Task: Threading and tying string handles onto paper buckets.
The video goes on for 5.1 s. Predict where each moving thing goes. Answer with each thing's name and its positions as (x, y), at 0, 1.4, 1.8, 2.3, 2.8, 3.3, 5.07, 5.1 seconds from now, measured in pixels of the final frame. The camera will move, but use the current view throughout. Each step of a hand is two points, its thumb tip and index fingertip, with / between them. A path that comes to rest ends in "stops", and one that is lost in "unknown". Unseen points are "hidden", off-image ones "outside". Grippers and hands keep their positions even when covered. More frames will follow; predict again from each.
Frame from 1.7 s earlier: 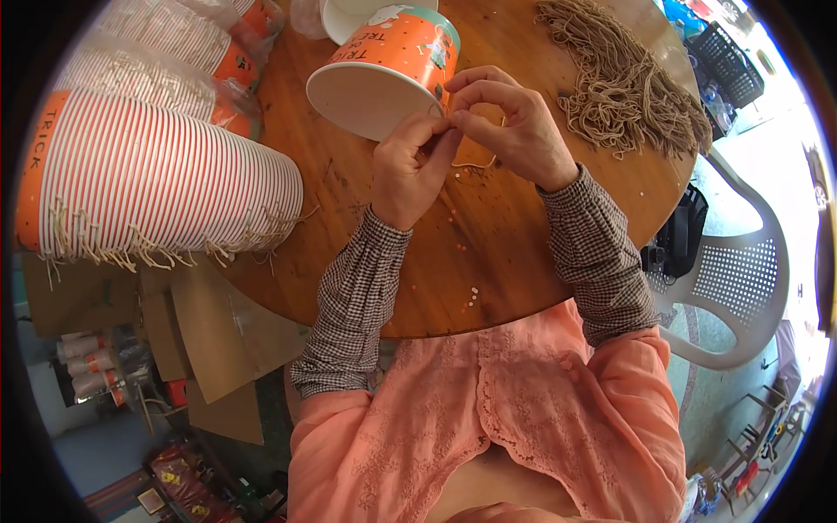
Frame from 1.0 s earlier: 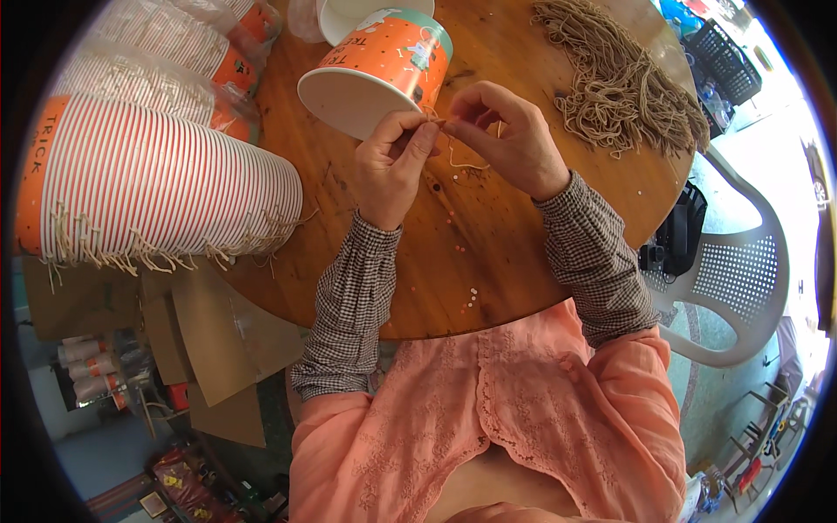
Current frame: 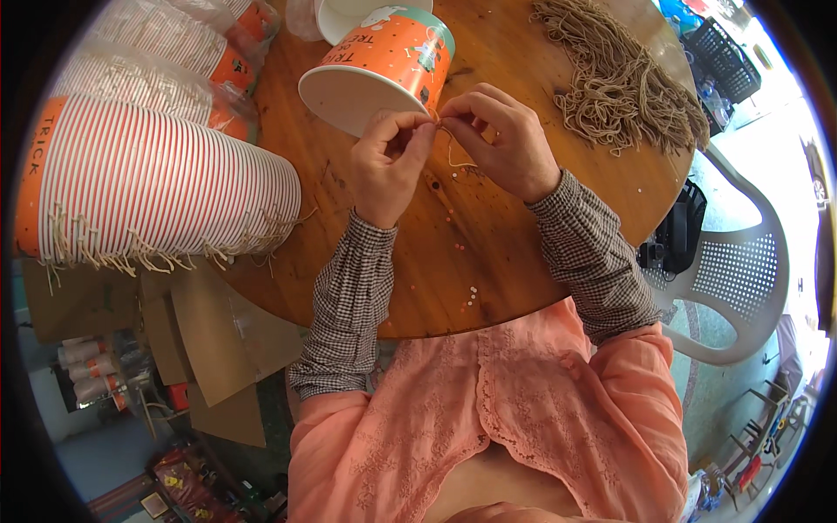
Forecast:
orange Halloween paper bucket: (379, 71) (384, 72) (380, 71) (377, 71) (378, 70) (377, 71) (432, 84) (430, 89)
piece of tan string: (451, 157) (451, 160) (452, 161) (455, 154) (458, 152) (426, 128) (430, 116) (432, 114)
left hand: (430, 127)/(429, 119) (414, 119)/(429, 121) (420, 119)/(436, 123) (424, 120)/(429, 113) (413, 120)/(414, 117) (406, 132)/(416, 138) (346, 121)/(347, 107) (338, 120)/(340, 107)
right hand: (451, 124)/(454, 116) (447, 129)/(439, 110) (443, 124)/(446, 108) (461, 100)/(458, 104) (473, 92)/(468, 101) (450, 125)/(451, 126) (528, 118)/(501, 110) (527, 114)/(501, 106)

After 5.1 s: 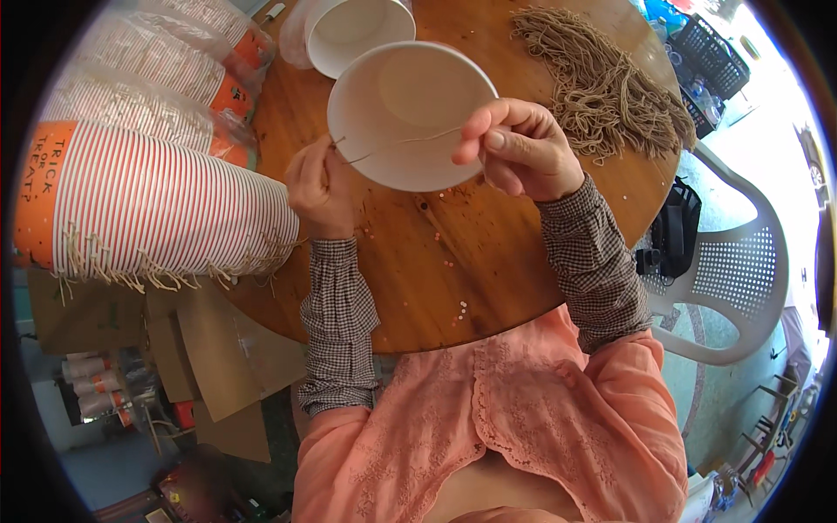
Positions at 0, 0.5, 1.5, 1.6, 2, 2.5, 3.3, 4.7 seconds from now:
orange Halloween paper bucket: (412, 115) (388, 144) (348, 109) (348, 109) (348, 109) (348, 109) (348, 109) (353, 95)
piece of tan string: (412, 140) (446, 119) (423, 176) (409, 170) (418, 187) (404, 171) (414, 187) (392, 126)
left hand: (329, 149)/(330, 136) (385, 203)/(371, 188) (410, 179)/(428, 184) (416, 180)/(432, 187) (407, 171)/(421, 178) (383, 158)/(406, 180) (406, 166)/(408, 173) (391, 145)/(378, 131)
right hand: (496, 135)/(471, 130) (483, 108)/(473, 105) (463, 118)/(453, 116) (457, 125)/(455, 116) (428, 169)/(430, 167) (430, 160)/(435, 160) (427, 168)/(431, 166) (405, 125)/(410, 121)

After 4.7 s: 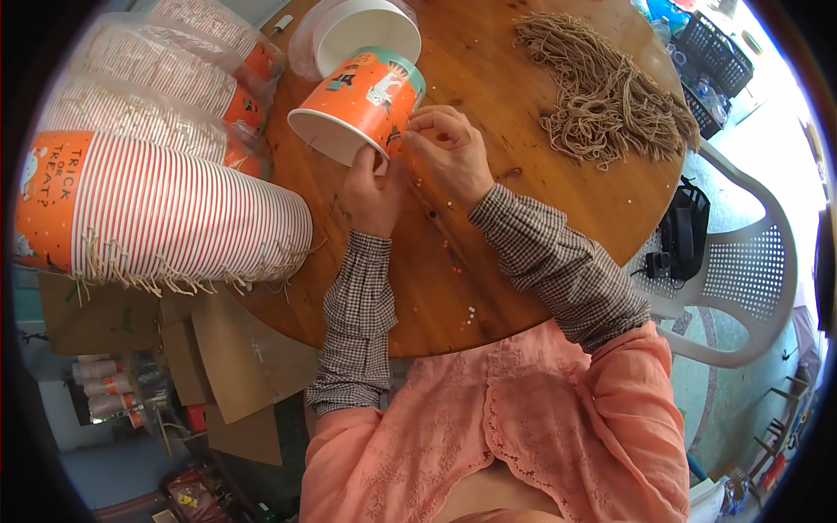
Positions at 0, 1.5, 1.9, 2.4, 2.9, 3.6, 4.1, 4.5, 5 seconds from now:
orange Halloween paper bucket: (361, 107) (366, 108) (367, 106) (374, 101) (378, 93) (368, 94) (359, 100) (350, 124) (354, 136)
piece of tan string: (400, 136) (400, 149) (398, 150) (401, 151) (411, 147) (379, 157) (365, 153) (364, 144) (370, 104)
left hand: (400, 155)/(387, 141) (403, 157)/(387, 133) (405, 160)/(393, 140) (406, 162)/(397, 142) (410, 159)/(405, 153) (417, 157)/(436, 166) (380, 151)/(385, 139) (377, 163)/(359, 121) (396, 149)/(404, 105)
right hand: (412, 136)/(417, 131) (406, 148)/(410, 143) (407, 145)/(410, 138) (411, 146)/(412, 137) (413, 141)/(422, 131) (432, 120)/(428, 119) (415, 141)/(414, 135) (411, 132)/(403, 148) (430, 112)/(417, 121)

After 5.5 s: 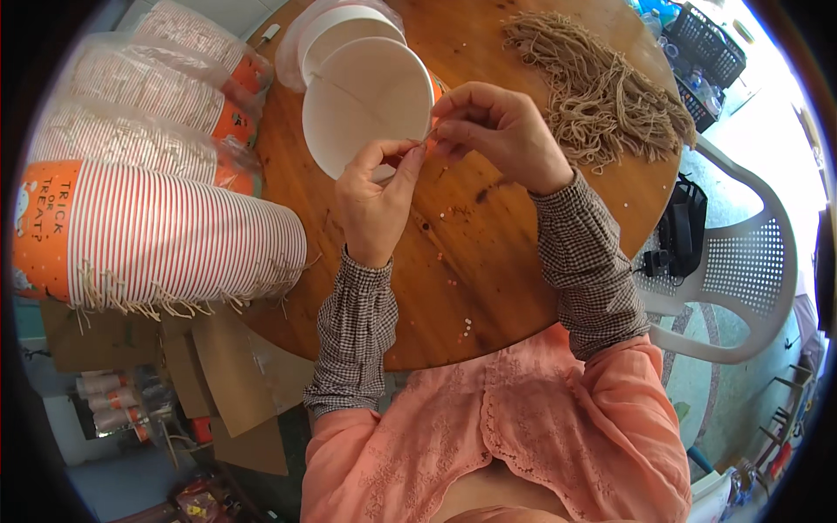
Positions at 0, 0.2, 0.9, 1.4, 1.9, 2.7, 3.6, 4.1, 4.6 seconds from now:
orange Halloween paper bucket: (370, 107) (383, 118) (423, 132) (426, 134) (435, 117) (429, 121) (429, 128) (424, 127) (419, 141)
piece of tan string: (377, 111) (412, 149) (414, 139) (432, 142) (451, 108) (448, 117) (433, 122) (435, 109) (425, 117)
left hand: (419, 148)/(414, 145) (405, 152)/(399, 150) (394, 157)/(399, 144) (425, 161)/(423, 137) (410, 157)/(407, 142) (410, 164)/(407, 157) (394, 160)/(410, 158) (409, 172)/(408, 161) (404, 168)/(410, 166)
right hand: (448, 123)/(439, 118) (448, 135)/(446, 125) (444, 183)/(443, 170) (434, 130)/(432, 121) (434, 164)/(428, 150) (432, 169)/(432, 158) (428, 171)/(432, 160) (424, 175)/(430, 140) (431, 169)/(434, 149)

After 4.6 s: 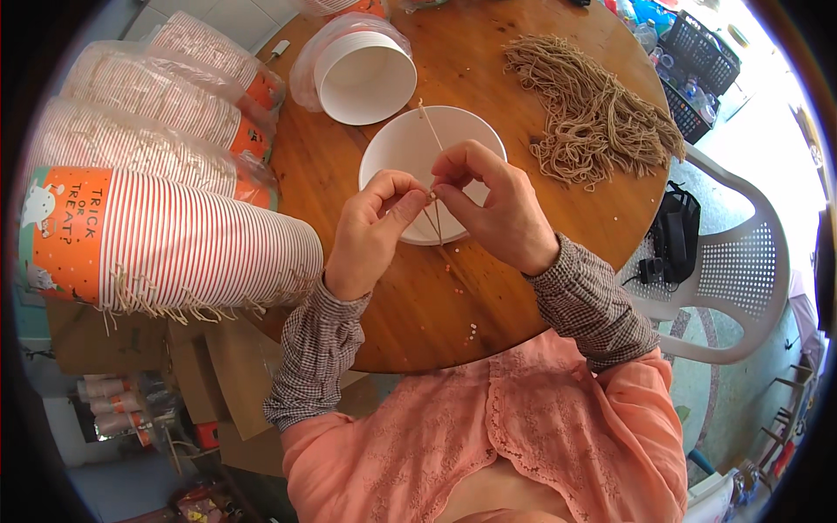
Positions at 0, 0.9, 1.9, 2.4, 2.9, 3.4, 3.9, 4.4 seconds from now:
orange Halloween paper bucket: (433, 167) (427, 164) (427, 165) (430, 162) (437, 166) (436, 165) (449, 176) (477, 177)
piece of tan string: (438, 146) (428, 159) (435, 163) (447, 160) (459, 167) (453, 164) (450, 180) (537, 147)
left hand: (419, 191)/(424, 188) (432, 191)/(446, 177) (440, 189)/(449, 177) (447, 188)/(450, 181) (447, 209)/(445, 201) (446, 206)/(448, 198) (461, 197)/(462, 200) (472, 238)/(469, 240)
right hand: (443, 192)/(446, 175) (451, 177)/(449, 170) (463, 181)/(460, 174) (469, 177)/(467, 169) (474, 168)/(478, 160) (470, 158)/(471, 153) (457, 167)/(460, 157) (538, 88)/(546, 82)

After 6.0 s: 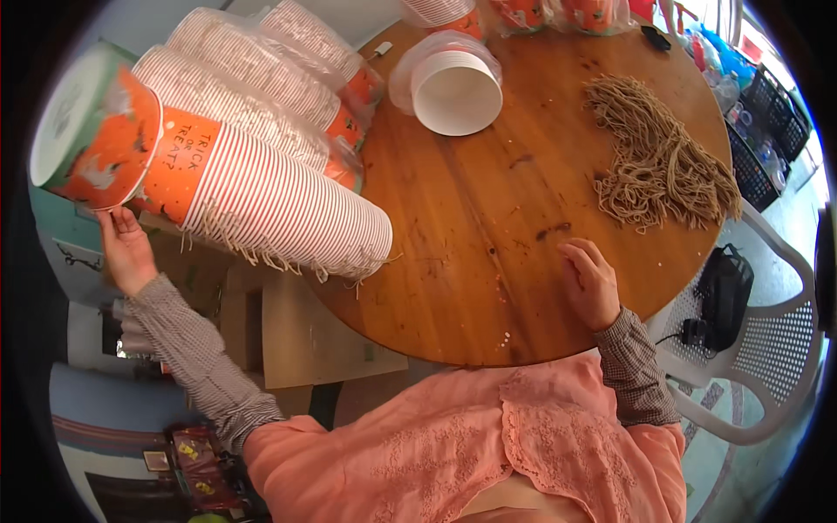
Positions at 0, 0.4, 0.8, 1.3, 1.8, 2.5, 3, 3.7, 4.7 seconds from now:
orange Halloween paper bucket: (98, 128) (145, 155) (155, 166) (163, 164) hidden hidden hidden hidden hidden
piece of tan string: (94, 212) (159, 218) hidden hidden hidden hidden hidden hidden hidden
orange Halloween paper bucket: (456, 95) (456, 95) (456, 95) (456, 95) (460, 98) (473, 132) (475, 146) stops
left hand: (103, 214)/(108, 201) (149, 224)/(155, 223) (108, 181)/(106, 175) (422, 129)/(398, 112) (438, 131)/(431, 134) (452, 168)/(444, 156) (449, 183)/(437, 167) (499, 207)/(505, 188) (506, 214)/(508, 219)
right hand: (571, 262)/(566, 249) (570, 264)/(566, 251) (569, 264)/(565, 252) (521, 123)/(528, 116) (501, 110)/(511, 106) (599, 115)/(607, 105) (596, 116)/(605, 105) (520, 216)/(516, 203) (515, 220)/(515, 211)

